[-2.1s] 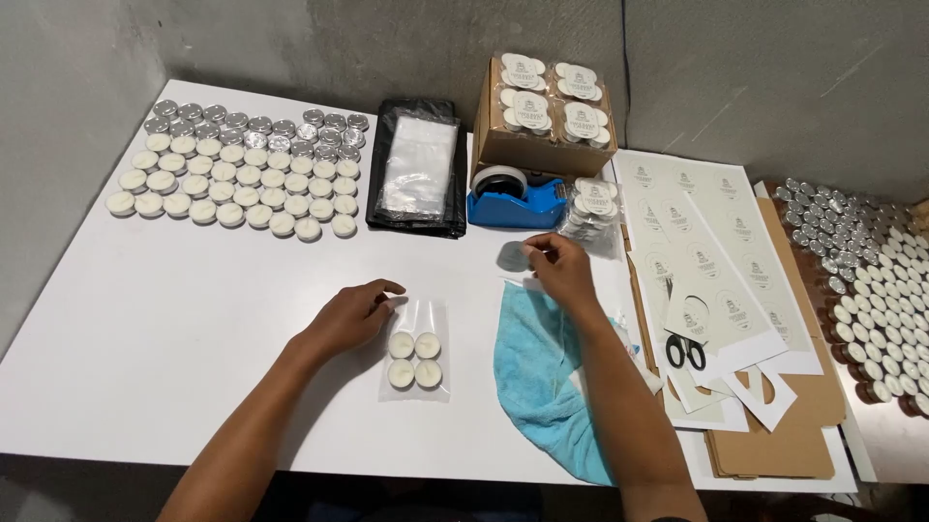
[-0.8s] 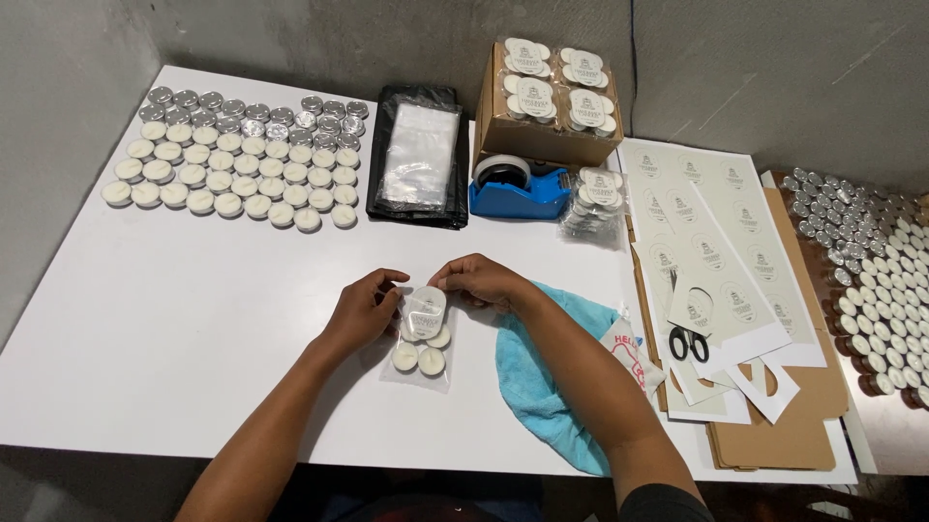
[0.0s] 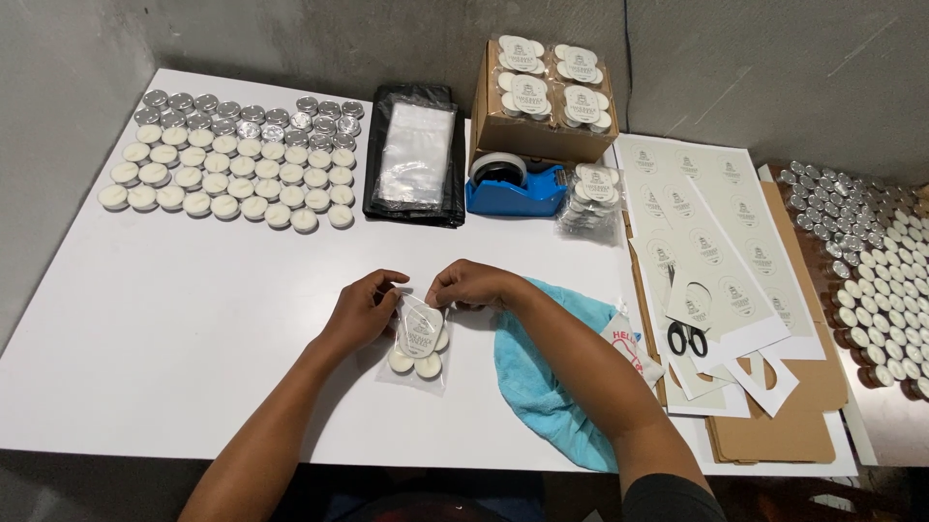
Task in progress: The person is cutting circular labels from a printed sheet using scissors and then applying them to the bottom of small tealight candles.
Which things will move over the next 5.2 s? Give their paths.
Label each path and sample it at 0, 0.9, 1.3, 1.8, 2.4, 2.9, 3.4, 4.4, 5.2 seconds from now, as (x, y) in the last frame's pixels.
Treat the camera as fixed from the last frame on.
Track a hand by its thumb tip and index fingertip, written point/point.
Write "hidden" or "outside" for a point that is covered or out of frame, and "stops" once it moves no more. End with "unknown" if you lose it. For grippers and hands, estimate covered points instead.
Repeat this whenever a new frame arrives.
clear bag of four tealights: (417, 345) (417, 344) (419, 343) (423, 330) (429, 318) (443, 303) stops
oval cut-out label: (418, 331) (416, 337) (418, 336) (422, 326) (429, 315) (443, 303) (443, 307) (445, 305) hidden
left hand: (395, 294)/(406, 283) (386, 298)/(389, 280) (395, 313)/(391, 308) (415, 293)/(416, 298) (406, 279)/(412, 284) (415, 280)/(414, 266) (419, 286)/(418, 264) (422, 283)/(423, 268) (414, 312)/(416, 303)
right hand: (429, 303)/(428, 304) (458, 285)/(457, 276) (454, 314)/(451, 317) (464, 288)/(461, 290) (457, 287)/(452, 290) (468, 272)/(465, 272) (465, 296)/(463, 275) (469, 277)/(463, 274) (475, 304)/(470, 297)

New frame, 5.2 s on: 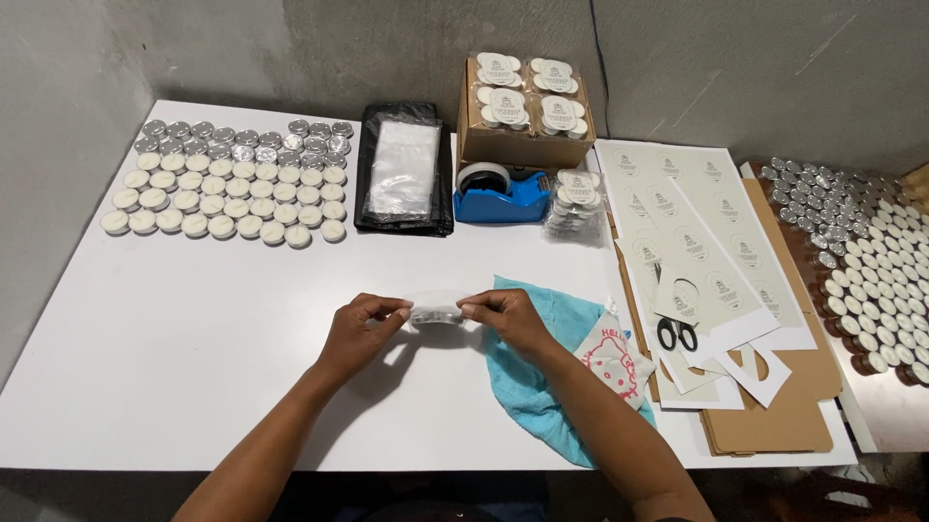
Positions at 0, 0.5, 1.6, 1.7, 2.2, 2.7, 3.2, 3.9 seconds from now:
clear bag of four tealights: (436, 309) (431, 337) (435, 328) stops
left hand: (404, 317)/(406, 309) (399, 372)/(398, 366) (411, 345)/(417, 326) (413, 345)/(420, 336) (417, 337)/(421, 332) stops
right hand: (463, 307)/(458, 301) (460, 358)/(449, 350) (464, 336)/(460, 336) (464, 336)/(460, 335) (477, 325)/(470, 322) (554, 186)/(545, 192) (542, 187)/(527, 186) (569, 185)/(564, 186)

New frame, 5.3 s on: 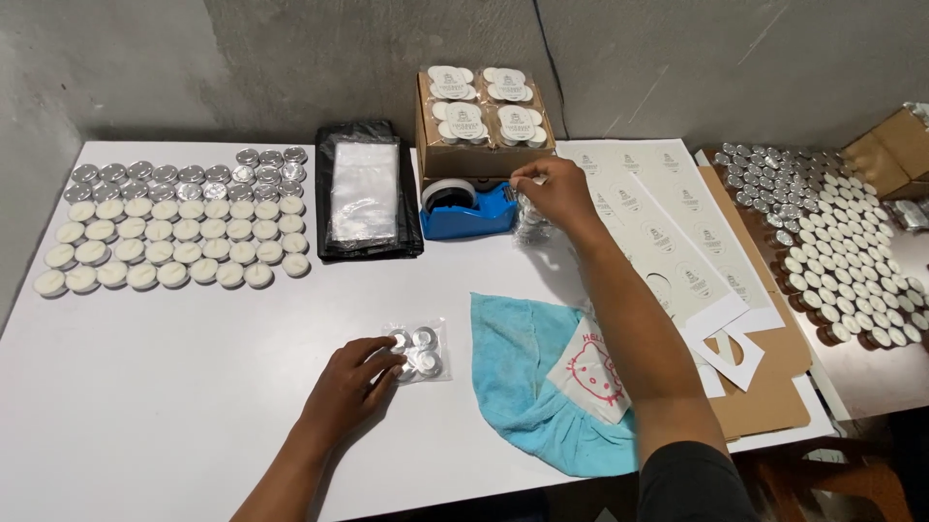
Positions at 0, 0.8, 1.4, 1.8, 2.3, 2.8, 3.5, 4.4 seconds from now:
clear bag of four tealights: (415, 352) (416, 353) (415, 353) (416, 352) (422, 354) (418, 333) (421, 336) (562, 192)
oval cut-out label: hidden hidden hidden hidden hidden (417, 334) (420, 334) (560, 190)
strip of clear tape: (512, 186) (415, 340) (413, 339) hidden hidden hidden hidden hidden
left hand: (397, 369)/(401, 359) (396, 363)/(401, 353) (394, 367)/(400, 356) (389, 369)/(402, 358) (397, 376)/(404, 360) (406, 350)/(403, 314) (401, 337)/(394, 312) (390, 328)/(387, 306)
right hand: (513, 178)/(514, 179) (417, 339)/(413, 337) (414, 347)/(413, 332) (439, 337)/(417, 333) (453, 370)/(421, 336) (434, 345)/(433, 325) (435, 333)/(432, 328) (579, 197)/(578, 198)

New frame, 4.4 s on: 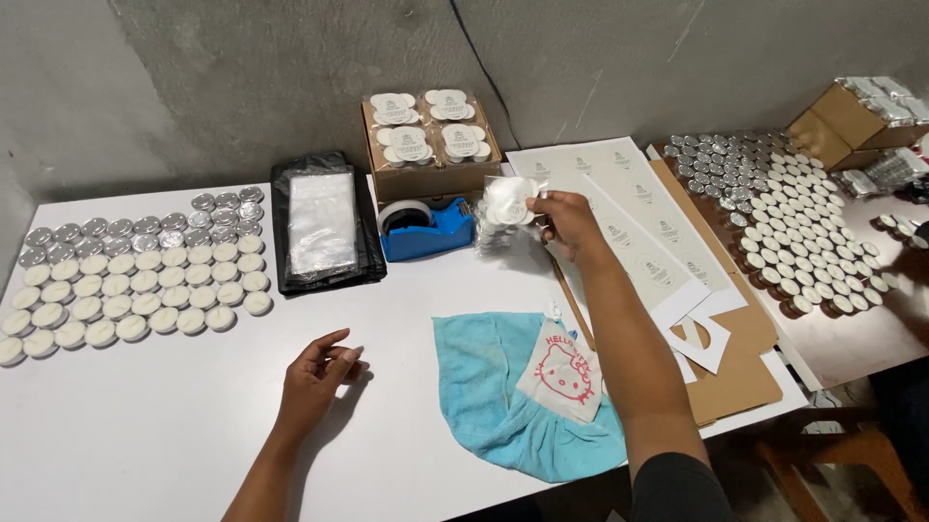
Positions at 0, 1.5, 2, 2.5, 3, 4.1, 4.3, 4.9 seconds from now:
partly cut printed label sheet: (639, 254) (639, 254) (639, 254) (639, 254) (623, 243) (526, 237) (443, 363) (408, 382)
left hand: (353, 355)/(350, 333) (348, 355)/(349, 338) (348, 354)/(349, 337) (348, 353)/(351, 337) (349, 356)/(351, 342) (315, 352)/(335, 340) (236, 354)/(308, 347) (290, 366)/(303, 360)
right hand: (526, 204)/(527, 206) (522, 202)/(520, 185) (522, 196)/(523, 184) (569, 263)/(605, 245) (560, 253)/(578, 274) (571, 367)/(583, 323) (475, 399)/(454, 391) (540, 333)/(538, 339)

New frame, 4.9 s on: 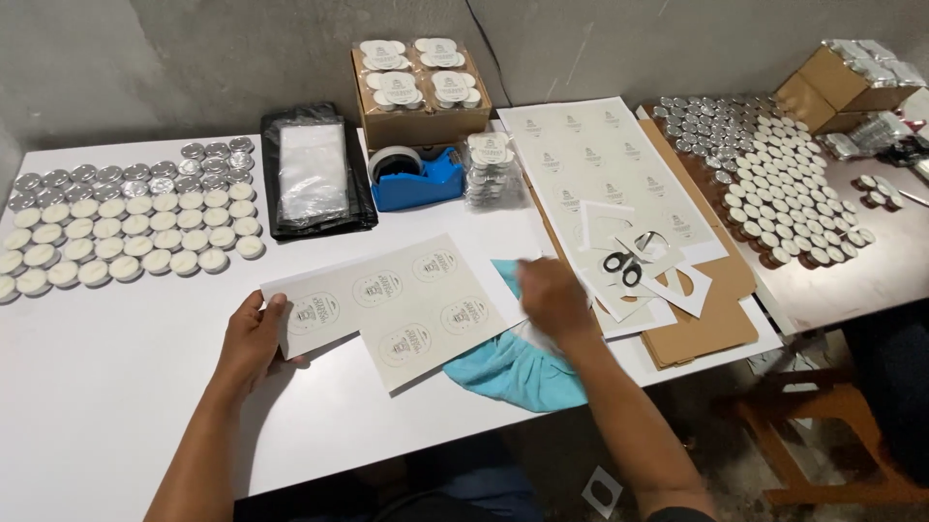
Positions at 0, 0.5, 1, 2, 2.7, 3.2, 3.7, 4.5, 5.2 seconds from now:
partly cut printed label sheet: (399, 302) (389, 300) (376, 301) (386, 283) (379, 288) (381, 287) (391, 287) stops
black-handled scissors: (629, 261) (623, 258) (607, 249) (416, 270) (362, 341) (355, 325) (361, 323) (360, 326) (366, 330)
left hand: (285, 297)/(297, 295) (296, 324)/(285, 293) (288, 323)/(279, 294) (311, 306)/(291, 273) (307, 311)/(269, 266) (310, 316)/(306, 279) (316, 325)/(317, 292) stops
right hand: (528, 274)/(526, 281) (620, 264)/(632, 267) (619, 266)/(635, 246) (441, 303)/(428, 298) (400, 359)/(389, 369) (388, 347)/(381, 364) (386, 360)/(384, 358) (387, 367)/(385, 356) (388, 374)/(388, 358)

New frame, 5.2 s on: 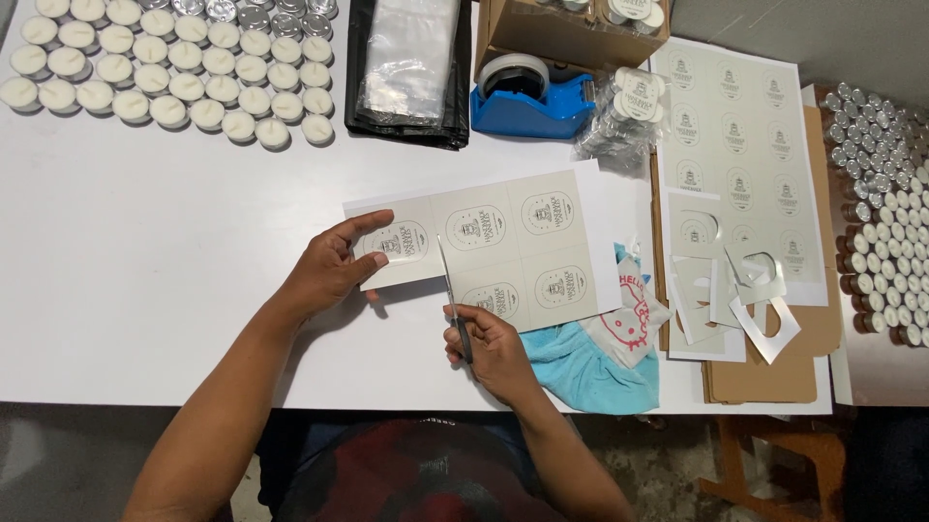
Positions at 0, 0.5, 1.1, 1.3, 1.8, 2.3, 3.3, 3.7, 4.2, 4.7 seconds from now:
partly cut printed label sheet: (483, 246) (484, 245) (487, 247) (499, 251) (502, 251) (500, 252) (509, 264) (509, 263) (509, 263) (515, 269)
black-handled scissors: (453, 304) (453, 305) (453, 297) (457, 294) (459, 293) (457, 293) (467, 294) stops
left hand: (382, 258)/(388, 217) (382, 261)/(387, 218) (387, 264)/(393, 218) (389, 270)/(398, 221) (389, 272)/(399, 221) (389, 273)/(399, 219) (391, 296)/(404, 241) (392, 296)/(407, 240) (394, 297)/(409, 243) (395, 304)/(412, 249)
right hand: (444, 332)/(445, 309) (444, 333)/(446, 309) (446, 328)/(447, 307) (448, 323)/(446, 300) (448, 329)/(450, 298) (445, 331)/(451, 301) (451, 332)/(455, 292) (447, 335)/(457, 295) (445, 336)/(457, 294) (449, 330)/(458, 286)

